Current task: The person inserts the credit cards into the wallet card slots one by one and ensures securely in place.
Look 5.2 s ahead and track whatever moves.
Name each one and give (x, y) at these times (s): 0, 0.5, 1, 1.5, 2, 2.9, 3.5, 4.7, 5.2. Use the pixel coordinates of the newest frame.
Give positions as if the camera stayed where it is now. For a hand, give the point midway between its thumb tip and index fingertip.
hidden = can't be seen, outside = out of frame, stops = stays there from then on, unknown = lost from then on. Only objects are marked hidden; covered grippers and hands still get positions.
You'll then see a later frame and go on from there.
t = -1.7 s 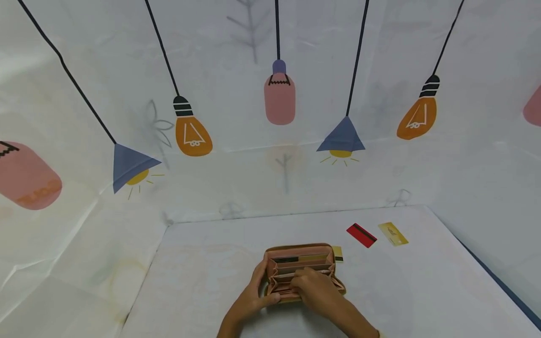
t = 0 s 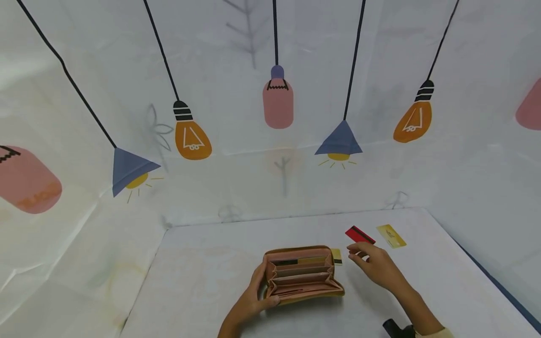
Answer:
gold card with black stripe: (335, 256) (335, 256) (335, 256) (336, 256) (336, 256) (332, 250) (342, 252) (328, 262) (317, 268)
right hand: (350, 257) (342, 256) (338, 257) (337, 260) (338, 262) (340, 256) (353, 255) (342, 270) (331, 275)

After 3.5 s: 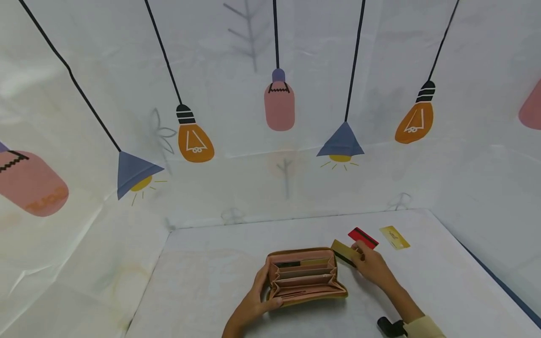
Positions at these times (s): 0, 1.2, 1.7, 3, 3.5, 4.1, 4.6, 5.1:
gold card with black stripe: (345, 253) (330, 263) (319, 270) (306, 283) (318, 285) (318, 291) stops
right hand: (356, 256) (345, 271) (334, 277) (317, 292) (331, 291) (334, 297) stops

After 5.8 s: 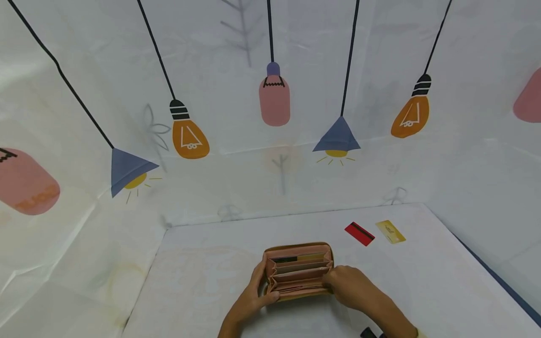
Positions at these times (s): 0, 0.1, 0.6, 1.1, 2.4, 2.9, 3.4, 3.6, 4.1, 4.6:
right hand: (331, 293) (331, 291) (331, 291) (329, 293) (348, 263) (364, 241) (369, 235) (368, 234) (364, 237) (365, 239)

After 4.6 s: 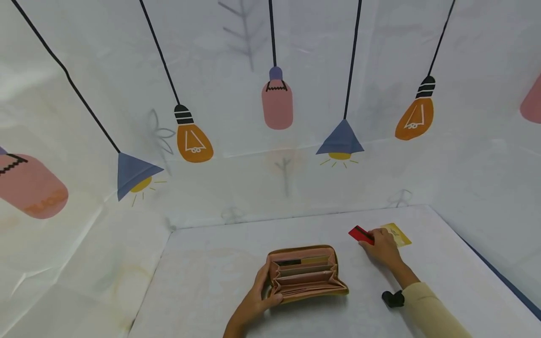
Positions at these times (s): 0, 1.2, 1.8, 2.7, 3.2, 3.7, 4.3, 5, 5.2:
red card with black stripe: (363, 237) (363, 236) (367, 238) (352, 243) (333, 252) (304, 268) (292, 277) (288, 284) (290, 283)
right hand: (369, 242) (369, 238) (377, 239) (364, 246) (346, 255) (316, 273) (303, 281) (298, 287) (301, 286)

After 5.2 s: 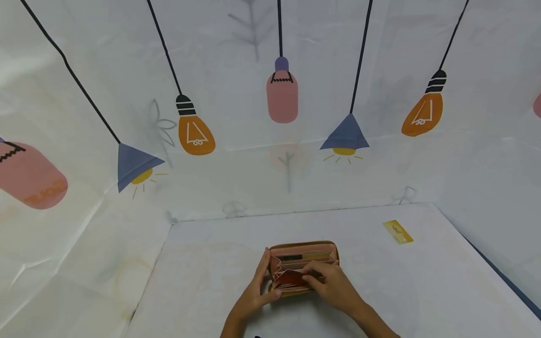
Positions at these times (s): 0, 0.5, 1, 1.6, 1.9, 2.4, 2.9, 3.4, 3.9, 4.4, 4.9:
right hand: (303, 282) (306, 285) (302, 292) (299, 293) (297, 294) (296, 294) (296, 294) (297, 291) (296, 292) (294, 292) (309, 289)

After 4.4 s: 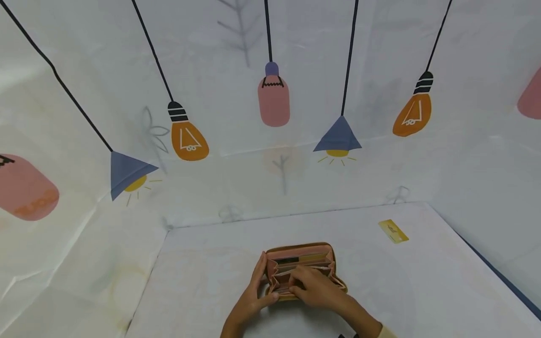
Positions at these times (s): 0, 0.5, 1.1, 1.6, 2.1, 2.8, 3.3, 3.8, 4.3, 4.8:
right hand: (291, 295) (306, 292) (344, 274) (373, 259) (394, 252) (404, 243) (399, 240) (400, 237) (404, 242) (405, 241)

